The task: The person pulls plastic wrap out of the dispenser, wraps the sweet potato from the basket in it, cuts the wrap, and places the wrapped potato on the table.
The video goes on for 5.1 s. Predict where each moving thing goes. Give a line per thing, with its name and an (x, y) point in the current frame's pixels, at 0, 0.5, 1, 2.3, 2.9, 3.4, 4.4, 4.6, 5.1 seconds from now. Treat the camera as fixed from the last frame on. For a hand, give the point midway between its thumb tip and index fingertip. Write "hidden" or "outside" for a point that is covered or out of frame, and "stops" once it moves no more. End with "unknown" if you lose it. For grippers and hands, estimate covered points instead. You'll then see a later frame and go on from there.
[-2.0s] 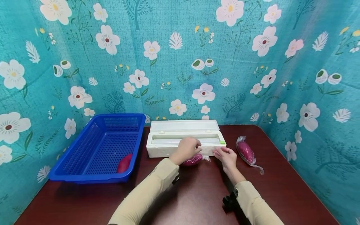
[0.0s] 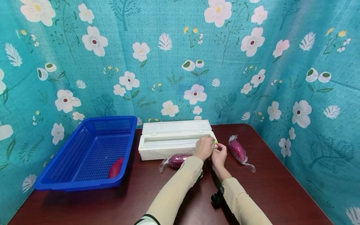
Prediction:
green slide cutter: (215, 141) (215, 142) (213, 143) (202, 143) (200, 144) (199, 143) (189, 144) (181, 144) (178, 144)
left hand: (218, 143) (218, 143) (215, 142) (205, 144) (202, 143) (203, 143) (192, 144) (185, 145) (181, 144)
right hand: (218, 147) (218, 146) (217, 146) (216, 145) (211, 146) (208, 142) stops

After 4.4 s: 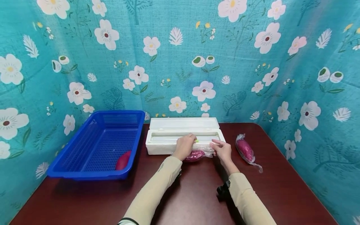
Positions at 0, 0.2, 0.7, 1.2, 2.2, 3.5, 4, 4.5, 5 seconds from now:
green slide cutter: (196, 141) (189, 141) (185, 141) (184, 141) (168, 141) hidden (150, 142) stops
left hand: (199, 141) (192, 141) (189, 141) (189, 141) (172, 140) (157, 139) (175, 146) stops

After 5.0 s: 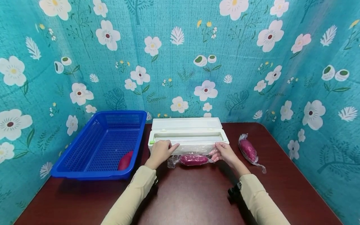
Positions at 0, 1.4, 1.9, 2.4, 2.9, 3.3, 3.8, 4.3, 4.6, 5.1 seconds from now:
left hand: (178, 148) (179, 160) (183, 162) (189, 166) (189, 169) (189, 168) (190, 167) (188, 165) (187, 166) (185, 169)
right hand: (217, 146) (216, 148) (211, 154) (205, 165) (209, 170) (207, 164) (207, 162) (206, 165) (205, 165) (206, 168)

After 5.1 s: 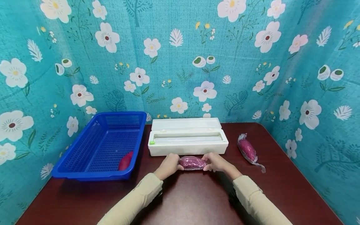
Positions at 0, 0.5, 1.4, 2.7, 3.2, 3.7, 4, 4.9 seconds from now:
plastic-wrapped sweet potato: (192, 163) (192, 165) (193, 166) (238, 142) (234, 152) (233, 153) (230, 159) (230, 159)
left hand: (185, 169) (186, 170) (190, 166) (194, 168) (194, 172) (191, 163) (183, 146) (172, 141)
right hand: (206, 168) (207, 168) (205, 166) (246, 146) (240, 154) (239, 155) (230, 142) (219, 143)

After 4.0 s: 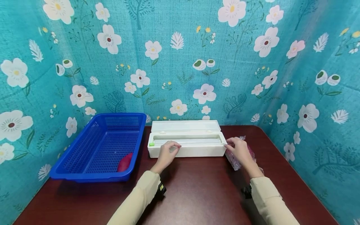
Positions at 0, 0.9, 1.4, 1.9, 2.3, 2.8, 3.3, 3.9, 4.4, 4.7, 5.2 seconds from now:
clear plastic wrap sheet: hidden hidden hidden hidden (190, 138) (191, 137) (190, 137) (190, 136) (189, 134) (190, 131) (191, 129)
left hand: (183, 147) (172, 143) (168, 145) (168, 141) (166, 137) (167, 137) (166, 135) (166, 133) (165, 126) (165, 121) (165, 117)
right hand: (229, 144) (218, 145) (219, 144) (220, 140) (218, 137) (218, 137) (219, 136) (219, 133) (219, 126) (220, 121) (222, 119)

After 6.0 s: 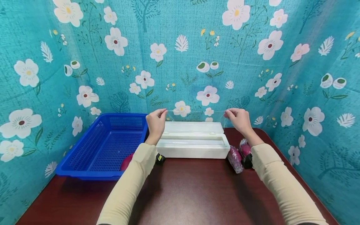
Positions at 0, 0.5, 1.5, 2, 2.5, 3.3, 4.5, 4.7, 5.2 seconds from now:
clear plastic wrap sheet: (195, 126) (197, 124) (198, 119) (201, 126) (205, 151) (197, 185) (193, 186) stops
left hand: (170, 108) (172, 103) (174, 94) (171, 111) (173, 156) (166, 211) (166, 214) (166, 214) (165, 212)
right hand: (229, 112) (232, 107) (241, 98) (251, 111) (261, 159) (246, 215) (228, 209) stops

